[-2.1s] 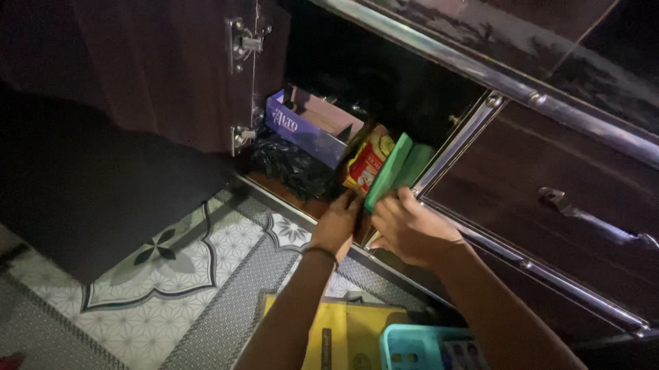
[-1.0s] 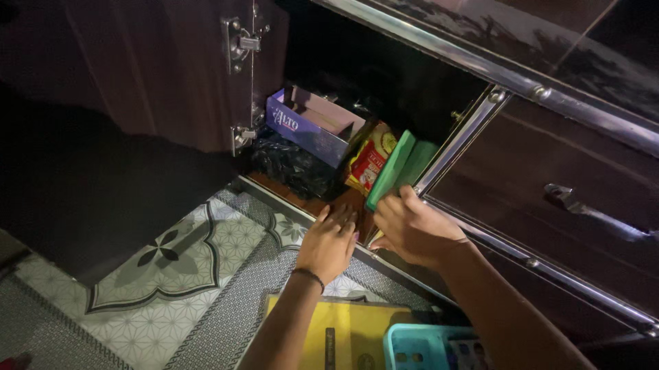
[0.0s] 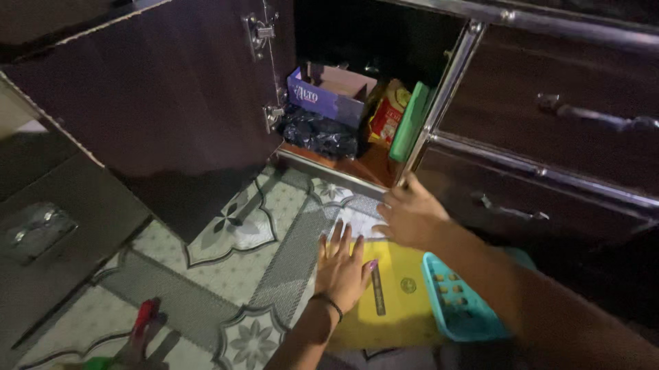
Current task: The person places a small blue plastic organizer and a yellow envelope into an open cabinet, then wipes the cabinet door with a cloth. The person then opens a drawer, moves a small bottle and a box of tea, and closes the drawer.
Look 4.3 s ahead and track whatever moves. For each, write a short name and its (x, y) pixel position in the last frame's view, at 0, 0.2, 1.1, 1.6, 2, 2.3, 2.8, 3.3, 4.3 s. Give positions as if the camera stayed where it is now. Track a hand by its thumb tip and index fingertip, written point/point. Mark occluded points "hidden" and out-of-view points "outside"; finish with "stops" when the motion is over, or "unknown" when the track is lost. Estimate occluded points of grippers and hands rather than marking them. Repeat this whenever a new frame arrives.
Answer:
turquoise plastic organizer tray: (468, 296) (468, 296) (488, 296) (429, 300) (387, 293) (376, 286) (409, 327) (425, 337) (332, 198)
left hand: (373, 261)/(360, 234) (372, 282)/(357, 251) (376, 350)/(357, 302) (357, 341)/(338, 291) (374, 361)/(341, 308) (357, 359)/(354, 342) outside outside (315, 262)/(294, 248)
right hand: (375, 232)/(381, 207) (374, 266)/(377, 254) (438, 349)/(444, 318) outside/(405, 353) outside/(403, 358) outside/(401, 354) (448, 326)/(444, 304) (447, 331)/(460, 315) (384, 332)/(383, 258)

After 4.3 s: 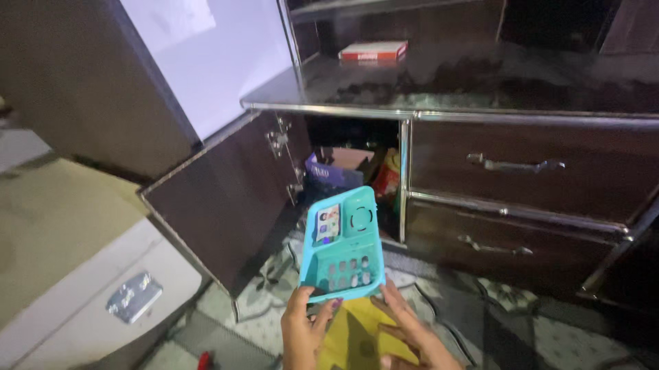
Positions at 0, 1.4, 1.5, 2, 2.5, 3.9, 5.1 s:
turquoise plastic organizer tray: (343, 248) (355, 151) (346, 149) (361, 142) (368, 138) (356, 178) (356, 178)
yellow envelope: (355, 337) (355, 337) (355, 337) (355, 337) (355, 337) outside (346, 273)
left hand: (333, 299)/(318, 290) (364, 172)/(332, 153) (363, 172)/(333, 150) (371, 182)/(355, 150) (377, 186)/(357, 150) (319, 334)/(341, 277) (349, 289)/(300, 271)
right hand: (385, 350)/(384, 291) (389, 216)/(367, 190) (388, 208)/(370, 184) (391, 197)/(383, 171) (394, 191)/(389, 174) (404, 353)/(415, 309) (398, 285)/(397, 264)

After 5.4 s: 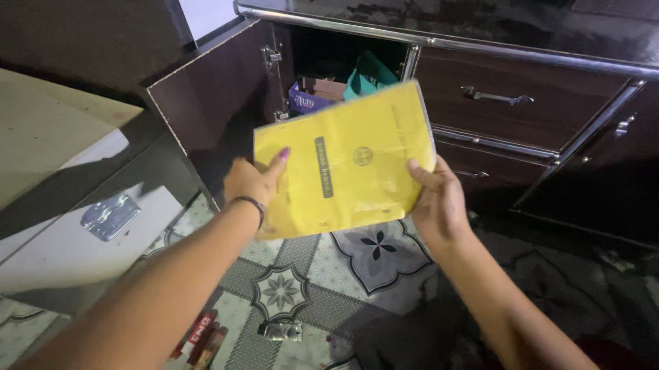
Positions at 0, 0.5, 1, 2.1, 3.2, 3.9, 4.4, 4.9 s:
yellow envelope: (342, 164) (369, 168) (372, 159) (358, 180) (361, 199) (367, 218) (359, 170) (353, 134)
left hand: (290, 156)/(253, 170) (336, 147)/(316, 146) (314, 149)/(293, 145) (334, 164)/(337, 133) (367, 164)/(357, 148) (384, 145)/(359, 142) (338, 121)/(307, 109) (329, 127)/(319, 138)
right hand: (413, 166)/(408, 150) (395, 187)/(392, 181) (392, 188)/(395, 174) (406, 174)/(411, 157) (384, 190)/(384, 178) (385, 179)/(376, 187) (393, 167)/(383, 175) (386, 138)/(376, 145)

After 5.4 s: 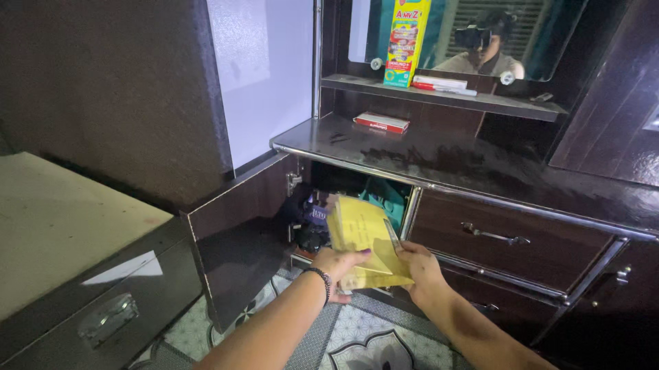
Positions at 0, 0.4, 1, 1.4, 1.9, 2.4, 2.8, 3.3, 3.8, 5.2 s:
yellow envelope: (366, 242) (355, 208) (347, 185) (339, 184) (333, 181) (333, 181) (331, 189) (335, 186) (339, 191) (336, 232)
left hand: (367, 255)/(358, 259) (341, 221)/(326, 210) (337, 190)/(326, 183) (338, 192)/(315, 195) (339, 178)/(309, 185) (334, 203)/(318, 191) (331, 217)/(315, 198) (337, 233)/(318, 208) (339, 224)/(318, 207) (308, 229)/(306, 213)
right hand: (400, 247)/(397, 242) (370, 242)/(377, 207) (370, 213)/(365, 186) (362, 205)/(363, 181) (351, 194)/(354, 180) (347, 203)/(342, 185) (352, 216)/(350, 188) (358, 210)/(366, 175) (367, 187)/(368, 182) (397, 241)/(396, 234)

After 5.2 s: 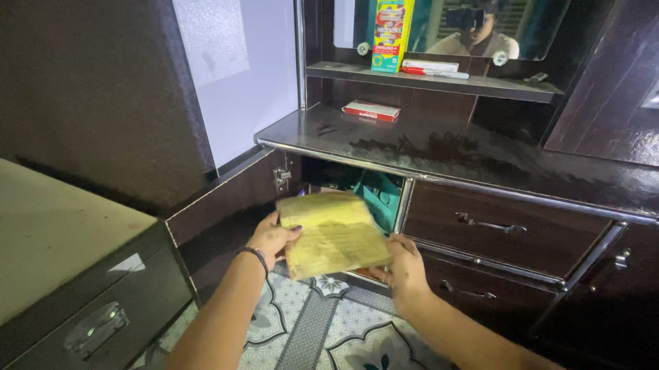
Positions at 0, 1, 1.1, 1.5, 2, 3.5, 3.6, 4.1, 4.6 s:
turquoise plastic organizer tray: (380, 199) (380, 199) (380, 199) (380, 199) (370, 192) (364, 187) (365, 188) (358, 187) (351, 185)
yellow envelope: (329, 233) (330, 213) (329, 206) (338, 191) (322, 186) (333, 195) (331, 195) (332, 200) (331, 189)
left hand: (301, 232)/(298, 215) (296, 192)/(308, 193) (275, 184)/(297, 183) (319, 183)/(300, 161) (313, 194)/(297, 173) (322, 199)/(304, 218) (320, 199)/(301, 218) (330, 210)/(309, 223) (338, 203)/(316, 200)
right hand: (392, 240)/(392, 233) (366, 212)/(370, 211) (367, 203)/(373, 201) (388, 194)/(382, 191) (361, 202)/(363, 207) (363, 209)/(365, 199) (364, 213)/(369, 198) (354, 225)/(363, 196) (364, 226)/(337, 205)

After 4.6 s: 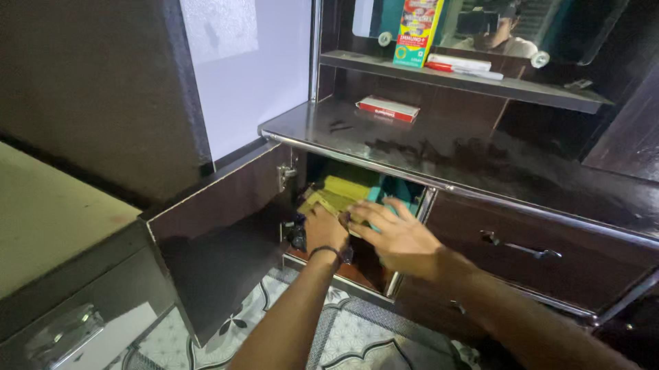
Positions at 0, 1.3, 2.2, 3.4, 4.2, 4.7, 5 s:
yellow envelope: (338, 196) (328, 207) stops
black plastic bag: (303, 237) (303, 237) (318, 238) (312, 236) (314, 235) (319, 240) (318, 241)
left hand: (345, 214)/(322, 208) (338, 226)/(309, 224) (328, 242)/(293, 237) (354, 245)/(314, 255) (331, 246)/(299, 241) (309, 227)/(302, 242) (301, 226)/(303, 239)
right hand: (378, 245)/(349, 219) (404, 175)/(404, 158) (407, 176)/(401, 156) (403, 174)/(396, 160) (408, 175)/(407, 164) (406, 176)/(403, 162) (406, 178)/(401, 164)

